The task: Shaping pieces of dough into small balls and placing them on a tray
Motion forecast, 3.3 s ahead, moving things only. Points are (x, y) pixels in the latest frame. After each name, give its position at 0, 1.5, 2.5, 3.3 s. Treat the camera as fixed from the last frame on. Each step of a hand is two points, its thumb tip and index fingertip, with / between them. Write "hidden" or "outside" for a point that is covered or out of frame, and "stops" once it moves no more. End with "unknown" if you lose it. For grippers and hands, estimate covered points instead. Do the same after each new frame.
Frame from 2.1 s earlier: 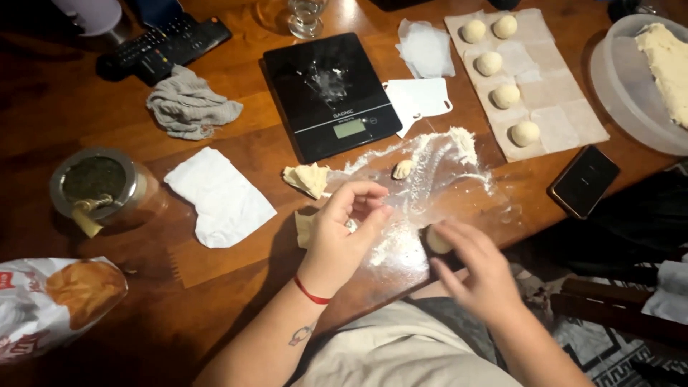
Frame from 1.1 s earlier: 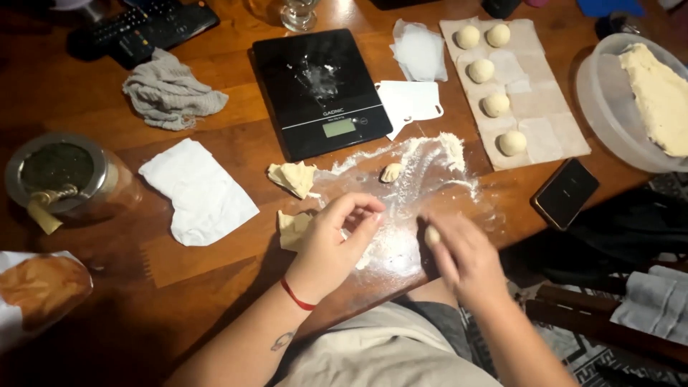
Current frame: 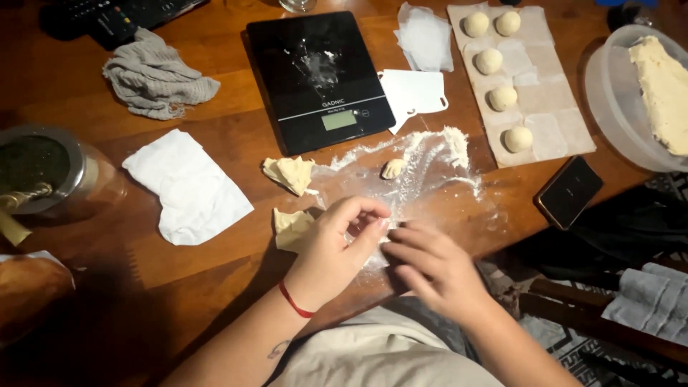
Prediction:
round pale dough ball: hidden (424, 226) (426, 212) (438, 184)
left hand: (384, 221)/(388, 212) (382, 218)/(389, 216) (385, 226)/(393, 230) (388, 227)/(395, 230)
right hand: (398, 271)/(386, 247) (405, 237)/(417, 193) (439, 214)/(428, 195) (441, 196)/(439, 165)

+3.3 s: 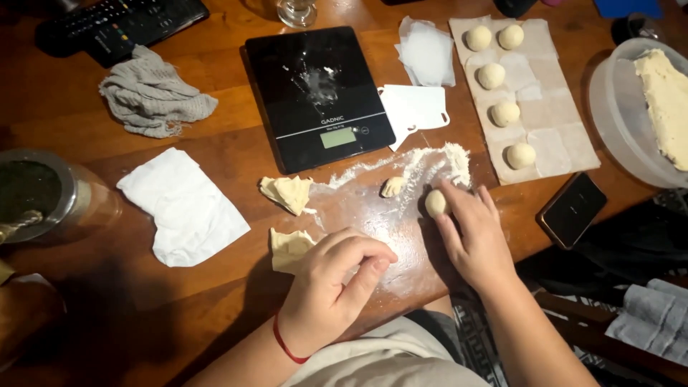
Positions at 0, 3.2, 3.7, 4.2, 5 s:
round pale dough ball: (436, 203) (527, 73) stops
pale piece of dough: (290, 250) hidden hidden hidden (292, 266)
right hand: (440, 215)/(438, 183) (539, 113)/(543, 107) (559, 122)/(568, 109) (539, 163)/(553, 152) (295, 283)/(282, 246)

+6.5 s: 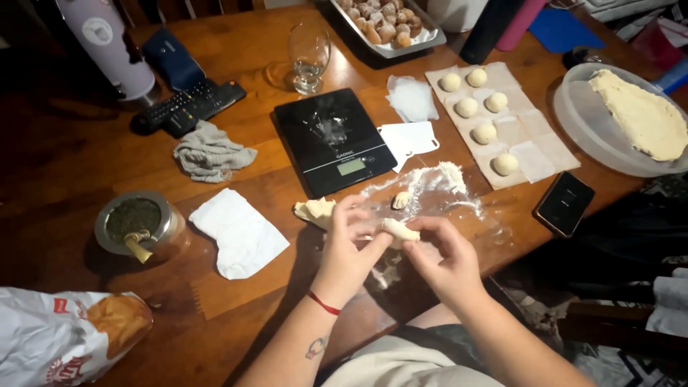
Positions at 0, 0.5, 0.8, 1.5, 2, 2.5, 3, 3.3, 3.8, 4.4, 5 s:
pale piece of dough: (399, 230) (395, 231) (390, 238) (393, 249) (402, 242) (401, 229) (385, 238) (392, 237) (397, 237) (386, 233) (390, 244)
left hand: (389, 237)/(360, 200) (418, 256)/(398, 213) (398, 241)/(394, 223) (390, 242)/(397, 228) (405, 257)/(404, 237) (392, 238)/(387, 214) (383, 239)/(393, 220) (402, 245)/(399, 225) (395, 238)/(398, 220) (393, 243)/(391, 222) (387, 241)/(394, 232)
right hand: (404, 246)/(412, 226) (402, 256)/(420, 231) (392, 264)/(419, 226) (397, 271)/(404, 237) (425, 241)/(423, 226) (414, 249)/(413, 233) (394, 269)/(399, 236) (407, 253)/(410, 234) (411, 243)/(406, 229) (406, 249)/(406, 234) (397, 262)/(406, 230)

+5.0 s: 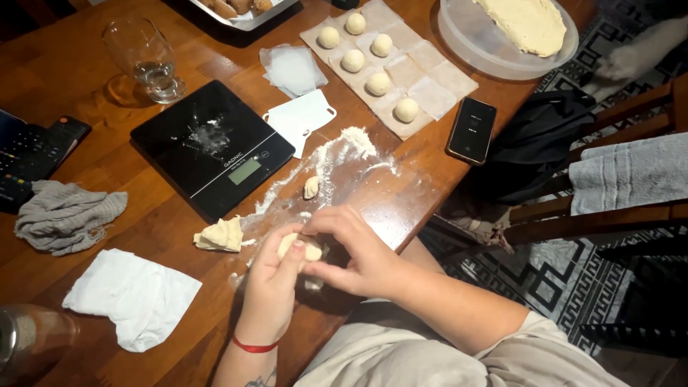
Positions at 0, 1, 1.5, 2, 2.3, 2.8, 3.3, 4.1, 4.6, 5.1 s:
pale piece of dough: (299, 248) (290, 248) (297, 248) (298, 254) (293, 257) (292, 258) (279, 256) (295, 266) (321, 246) hidden
left hand: (299, 243)/(306, 229) (295, 245)/(303, 231) (296, 241)/(305, 235) (301, 244)/(313, 238) (279, 234)/(305, 229) (275, 235)/(308, 230) (278, 240)/(292, 238) (303, 253)/(321, 240) (292, 236)/(276, 197) (288, 234)/(288, 224)
right hand: (306, 270)/(306, 231) (304, 273)/(303, 243) (307, 265)/(312, 235) (315, 253)/(307, 239) (309, 268)/(306, 249) (308, 265)/(299, 244) (302, 266)/(302, 230) (304, 259)/(291, 279) (334, 245)/(316, 236) (304, 280)/(285, 253)

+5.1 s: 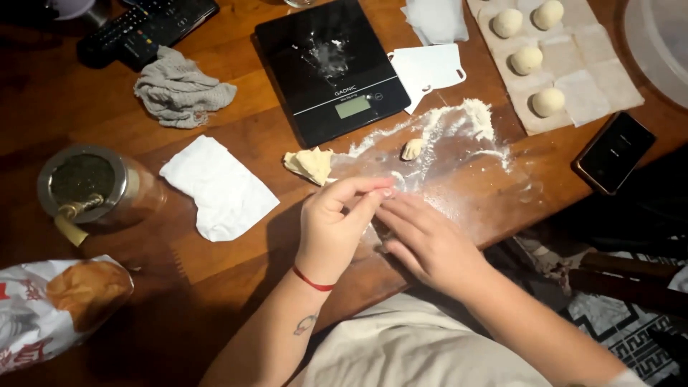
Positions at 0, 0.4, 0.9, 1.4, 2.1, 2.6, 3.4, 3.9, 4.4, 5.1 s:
pale piece of dough: hidden hidden hidden (445, 216) (449, 209) (451, 204) (440, 204) (454, 196) (456, 211) (460, 229)
left hand: (388, 192)/(393, 182) (380, 191)/(382, 172) (385, 204)/(389, 185) (393, 207)/(398, 192) (400, 213)/(410, 198) (410, 205)/(418, 199) (387, 200)/(397, 192) (389, 198)/(400, 190) (393, 198)/(404, 193) (409, 205)/(416, 204)
right hand: (380, 243)/(371, 209) (419, 254)/(398, 230) (435, 235)/(415, 212) (443, 217)/(428, 197) (425, 256)/(409, 231) (454, 206)/(437, 187) (455, 217)/(436, 193) (470, 194)/(451, 179) (456, 214)/(442, 190) (472, 240)/(451, 214)

